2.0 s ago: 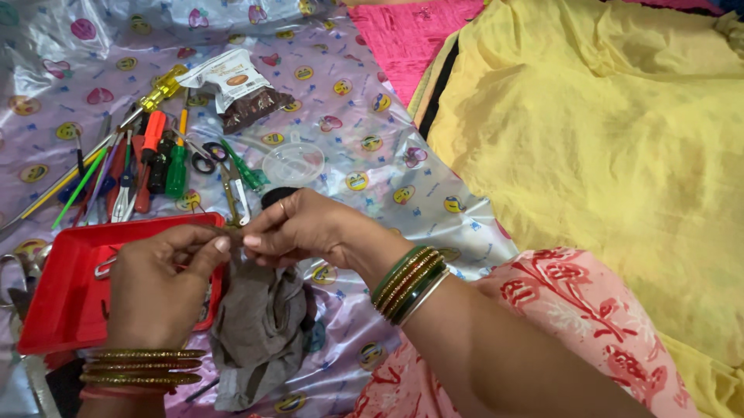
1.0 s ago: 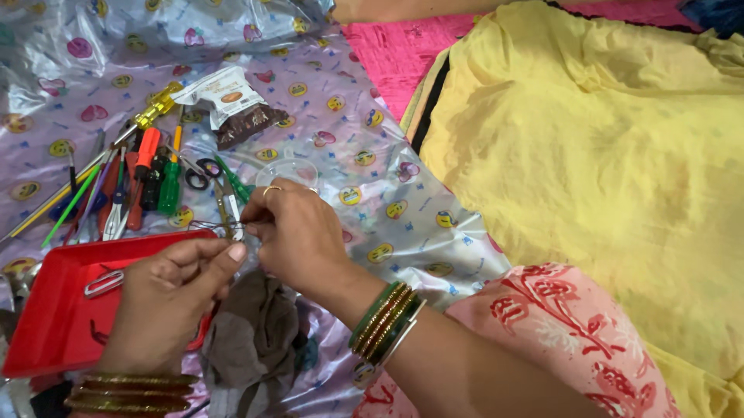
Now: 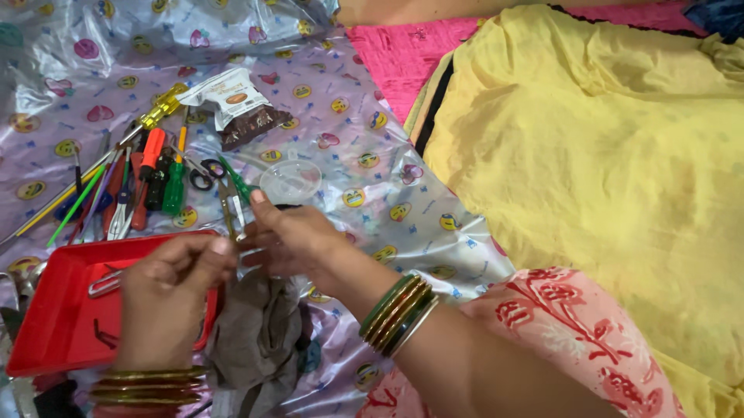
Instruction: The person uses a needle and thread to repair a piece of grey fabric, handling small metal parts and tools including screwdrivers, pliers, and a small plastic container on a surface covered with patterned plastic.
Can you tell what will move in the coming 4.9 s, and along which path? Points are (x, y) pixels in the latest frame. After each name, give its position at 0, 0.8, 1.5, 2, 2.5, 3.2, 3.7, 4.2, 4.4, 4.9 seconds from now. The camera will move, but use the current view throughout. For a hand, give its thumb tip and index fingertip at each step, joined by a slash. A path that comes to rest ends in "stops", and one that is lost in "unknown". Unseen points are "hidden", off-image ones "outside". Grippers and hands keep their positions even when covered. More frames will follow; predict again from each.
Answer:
thin dark copper wire: (238, 244) (236, 225) (225, 231) (226, 236) (239, 244) (224, 242) (222, 245) (241, 293) (233, 292) (240, 255)
left hand: (223, 247)/(229, 245) (232, 246)/(239, 264) (204, 250)/(197, 250) (222, 248)/(216, 242) (230, 264)/(228, 262) (212, 252)/(207, 245) (216, 253)/(215, 250) (243, 311)/(230, 304) (251, 311)/(236, 295) (235, 274)/(231, 263)
right hand: (253, 205)/(257, 221) (244, 206)/(223, 213) (252, 239)/(238, 221) (233, 242)/(234, 243) (248, 234)/(249, 237) (236, 239)/(235, 246) (225, 250)/(228, 246) (254, 291)/(243, 281) (242, 294)/(242, 291) (248, 250)/(249, 251)

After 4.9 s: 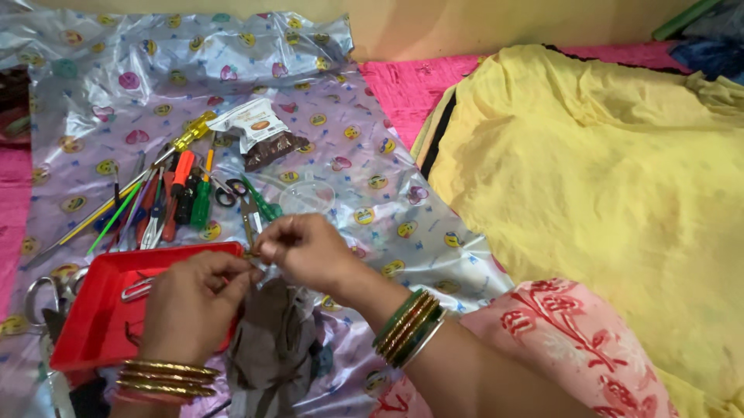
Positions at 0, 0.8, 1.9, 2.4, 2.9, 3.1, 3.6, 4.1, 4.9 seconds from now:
thin dark copper wire: (255, 259) (270, 231) (259, 298) (258, 294) (257, 292) (254, 289) (246, 288) (255, 286) (256, 271)
left hand: (250, 275)/(246, 266) (267, 238)/(262, 232) (253, 300)/(244, 296) (245, 295)/(239, 286) (221, 287)/(229, 282) (224, 288)/(229, 282) (234, 284)/(226, 283) (238, 294)/(232, 292) (243, 286)/(238, 277)
right hand: (262, 255)/(262, 256) (276, 237)/(268, 222) (270, 306)/(267, 290) (270, 305)/(261, 288) (271, 301)/(265, 297) (272, 297)/(266, 295) (251, 291)/(259, 295) (273, 288)/(275, 279) (261, 275)/(263, 272)

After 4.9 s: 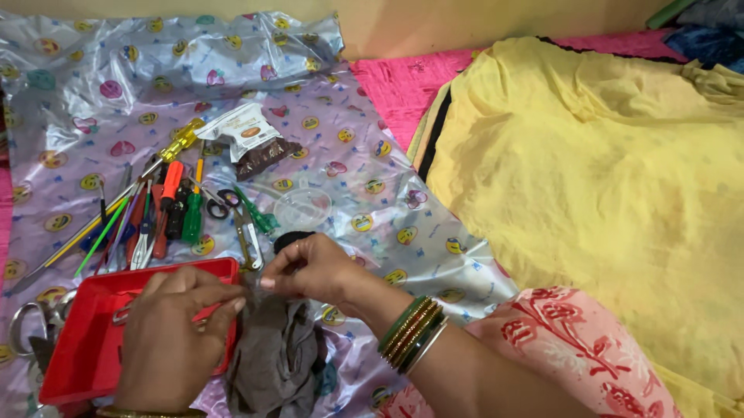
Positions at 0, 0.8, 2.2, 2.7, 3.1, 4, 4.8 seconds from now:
thin dark copper wire: (256, 284) (268, 262) (255, 273) (253, 272) (231, 270) (247, 272) (257, 266)
left hand: (243, 302)/(237, 293) (251, 297)/(238, 290) (251, 290)/(240, 282) (244, 285)/(241, 274) (168, 280)/(167, 266) (212, 293)/(215, 281) (221, 293)/(236, 277)
right hand: (262, 288)/(264, 284) (288, 241)/(286, 248) (267, 264)/(255, 257) (268, 261)/(271, 241) (272, 279)/(253, 272) (265, 279)/(260, 273) (268, 265)/(268, 260)

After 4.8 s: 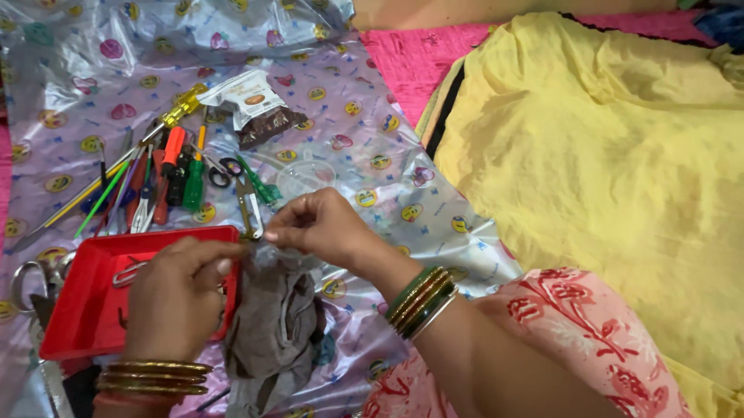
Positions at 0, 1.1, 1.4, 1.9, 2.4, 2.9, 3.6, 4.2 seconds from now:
thin dark copper wire: (260, 240) (241, 242) (264, 223) (249, 242) (235, 247) (244, 252) (261, 256) (254, 248)
left hand: (224, 265)/(239, 250) (182, 263)/(182, 259) (233, 255)/(240, 237) (181, 261)/(203, 241) (155, 264)/(174, 250) (238, 263)/(235, 251) (230, 271)/(230, 265) (240, 255)/(240, 244)
right hand: (271, 240)/(272, 235) (276, 254)/(259, 237) (283, 230)/(265, 215) (291, 263)/(262, 251) (265, 256)/(245, 250) (252, 256)/(258, 261) (271, 255)/(277, 250) (263, 252)/(256, 246)

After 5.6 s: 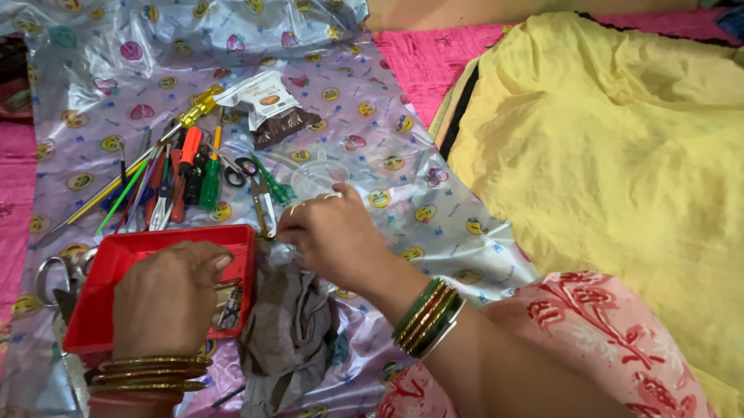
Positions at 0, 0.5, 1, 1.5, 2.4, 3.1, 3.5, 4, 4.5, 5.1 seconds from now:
left hand: (223, 263)/(224, 263) (241, 257)/(238, 253) (239, 255)/(247, 254) (243, 257)/(238, 252) (233, 261)/(235, 260) (219, 270)/(218, 266) (230, 261)/(226, 260) (237, 267)/(246, 261) (244, 274)/(254, 266) (239, 273)/(241, 271)
right hand: (286, 243)/(284, 238) (283, 252)/(261, 250) (286, 236)/(278, 228) (263, 259)/(262, 251) (274, 253)/(271, 246) (287, 254)/(279, 244) (279, 247)/(270, 238) (293, 252)/(276, 241) (287, 248)/(269, 242) (291, 251)/(276, 239)

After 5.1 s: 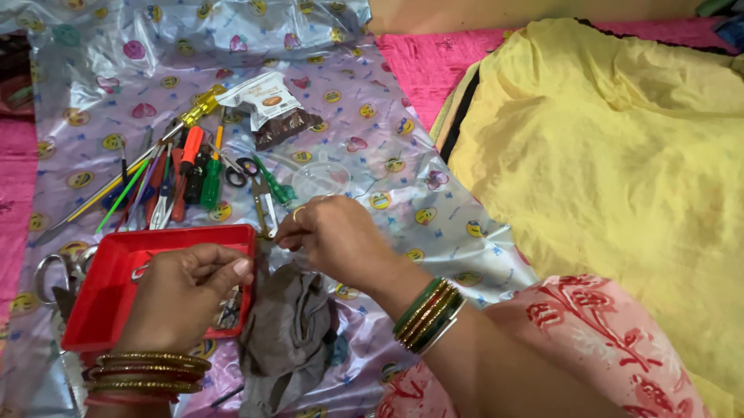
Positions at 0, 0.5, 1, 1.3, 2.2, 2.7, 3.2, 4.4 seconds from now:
thin dark copper wire: (285, 238) (283, 243) (293, 246) (300, 245) (338, 244) (375, 227) (379, 222) (383, 231)
left hand: (242, 270)/(244, 268) (253, 267)/(247, 265) (242, 267)/(240, 266) (243, 258)/(255, 249) (254, 271)/(242, 265) (261, 270)/(250, 270) (243, 277)/(241, 278) (244, 255)/(243, 254)
right hand: (295, 249)/(280, 237) (276, 255)/(268, 248) (281, 258)/(267, 254) (287, 253)/(278, 250) (282, 270)/(278, 268) (274, 273)/(272, 264) (284, 267)/(277, 262) (263, 262)/(256, 254)

